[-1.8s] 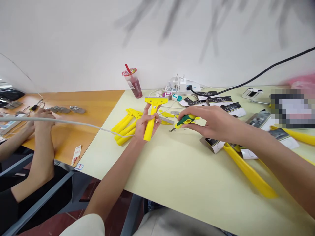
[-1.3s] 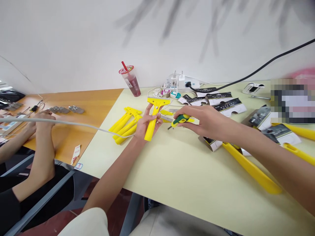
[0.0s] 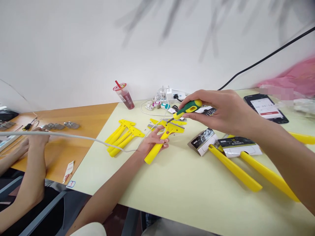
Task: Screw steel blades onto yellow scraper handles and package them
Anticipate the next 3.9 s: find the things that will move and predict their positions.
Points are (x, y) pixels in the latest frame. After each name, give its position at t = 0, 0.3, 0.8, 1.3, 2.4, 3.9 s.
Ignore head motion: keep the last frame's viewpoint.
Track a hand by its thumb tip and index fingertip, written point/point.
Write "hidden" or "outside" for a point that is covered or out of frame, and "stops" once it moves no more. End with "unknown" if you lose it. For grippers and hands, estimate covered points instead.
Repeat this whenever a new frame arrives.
green and yellow screwdriver: (186, 109) (184, 111) (184, 112) (182, 120) stops
left hand: (164, 143)/(164, 128) (165, 143)/(165, 127) (165, 144)/(166, 128) (168, 142)/(167, 128) (173, 142)/(171, 132) (171, 143)/(169, 132)
right hand: (183, 115)/(180, 108) (182, 117)/(179, 110) (182, 118)/(178, 112) (184, 124)/(176, 121) (181, 124)/(178, 117) (180, 125)/(175, 120)

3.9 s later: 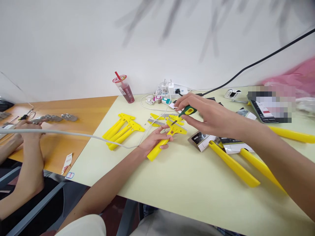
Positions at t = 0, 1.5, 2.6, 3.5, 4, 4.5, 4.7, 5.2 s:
yellow scraper with steel blade: (166, 138) (166, 138) (166, 137) (160, 132) (152, 127) (149, 128) (149, 128) (151, 126)
left hand: (172, 137)/(170, 127) (172, 138)/(169, 127) (172, 136)/(167, 126) (166, 129)/(158, 119) (158, 122)/(151, 115) (151, 127)/(150, 110) (152, 127)/(151, 112) (154, 123)/(151, 111)
right hand: (182, 120)/(177, 114) (181, 118)/(177, 114) (177, 118)/(176, 112) (179, 117)/(183, 114) (183, 109)/(186, 109) (178, 116)/(182, 115) (178, 117)/(182, 116) (184, 109)/(187, 108)

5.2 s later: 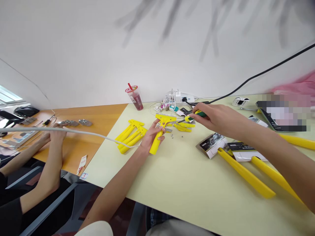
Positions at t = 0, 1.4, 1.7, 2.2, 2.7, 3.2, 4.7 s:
yellow scraper with steel blade: (160, 132) (165, 136) (166, 137) (167, 139) (167, 139) (167, 139) (169, 137)
green and yellow screwdriver: (194, 116) (197, 116) (196, 116) (194, 120) (194, 122) (193, 123) (209, 166)
left hand: (163, 128)/(160, 118) (168, 131)/(166, 124) (170, 131)/(166, 125) (172, 132)/(168, 126) (172, 134)/(168, 127) stops
right hand: (191, 116)/(194, 115) (193, 115)/(196, 115) (190, 115)/(195, 117) (188, 118)/(192, 121) (189, 119)/(193, 122) (188, 120)/(192, 123) (201, 161)/(210, 162)

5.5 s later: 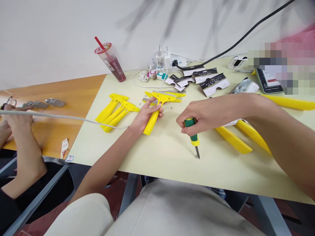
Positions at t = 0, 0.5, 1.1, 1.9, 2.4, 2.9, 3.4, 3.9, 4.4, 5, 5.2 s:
yellow scraper with steel blade: (157, 111) (156, 112) (157, 112) (158, 114) (160, 117) (161, 117) (161, 118) (161, 118) (161, 118) (161, 118) (159, 116)
green and yellow screwdriver: (193, 134) (189, 130) (191, 125) (211, 94) (212, 74) (204, 81) (203, 82) (202, 82) (201, 82) (190, 85) (188, 80)
small steel screw: (196, 157) (196, 157) (193, 149) (187, 122) (184, 102) (180, 106) (179, 107) (179, 106) (179, 106) hidden hidden
left hand: (163, 106)/(158, 98) (163, 106)/(159, 98) (163, 106)/(158, 97) (164, 107)/(160, 101) (169, 111)/(165, 105) (169, 112)/(165, 105) (169, 113)/(165, 106) (169, 112)/(165, 106) (169, 112)/(166, 105) (170, 111)/(163, 104) (166, 109)/(159, 102)
right hand: (184, 134)/(195, 131) (182, 130)/(193, 128) (186, 123)/(195, 122) (204, 91)/(210, 93) (205, 71)/(210, 76) (196, 78)/(203, 82) (195, 80)/(200, 84) (193, 81)/(198, 86) (193, 82)/(197, 86) (185, 92)/(184, 86) (187, 90)/(178, 84)

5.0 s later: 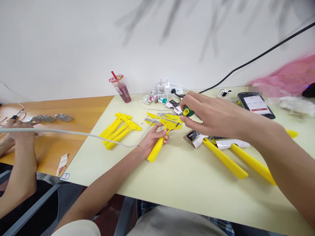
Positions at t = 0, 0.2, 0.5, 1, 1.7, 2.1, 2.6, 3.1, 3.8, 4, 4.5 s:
yellow scraper with steel blade: (162, 138) (160, 137) (158, 134) (157, 132) (156, 132) (158, 135) (158, 134) stops
green and yellow screwdriver: (186, 113) (184, 111) (180, 111) (181, 112) (168, 106) (171, 106) (174, 104) (173, 105) (175, 105) (171, 107) (173, 108)
left hand: (170, 132)/(164, 125) (166, 130)/(160, 123) (161, 129)/(157, 122) (160, 128)/(156, 123) (159, 127)/(153, 121) (161, 129)/(156, 122) (161, 127)/(155, 122) stops
right hand: (182, 119)/(181, 113) (184, 118)/(176, 113) (177, 117)/(174, 114) (181, 118)/(174, 112) (170, 109)/(164, 108) (169, 113)/(163, 106) (175, 108)/(165, 103) (173, 107)/(165, 106) (170, 110)/(169, 107) (171, 109)/(164, 108) (171, 110)/(167, 109)

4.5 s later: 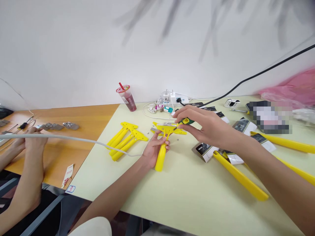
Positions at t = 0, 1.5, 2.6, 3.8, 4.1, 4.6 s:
yellow scraper with steel blade: (163, 145) (161, 142) (170, 147) (154, 76) (191, 73) (186, 76)
green and yellow screwdriver: (184, 123) (209, 110) (197, 121) (239, 113) (247, 112) (250, 106)
cardboard packaging sleeve: hidden hidden hidden (201, 115) (204, 109) (205, 99)
left hand: (168, 139)/(162, 131) (164, 136)/(158, 128) (171, 142)/(181, 140) (151, 60)/(147, 62) (209, 65)/(186, 54) (211, 73)/(189, 63)
right hand: (182, 125)/(177, 124) (201, 118)/(195, 104) (183, 123)/(185, 125) (227, 118)/(223, 123) (230, 116)/(226, 121) (231, 111)/(229, 112)

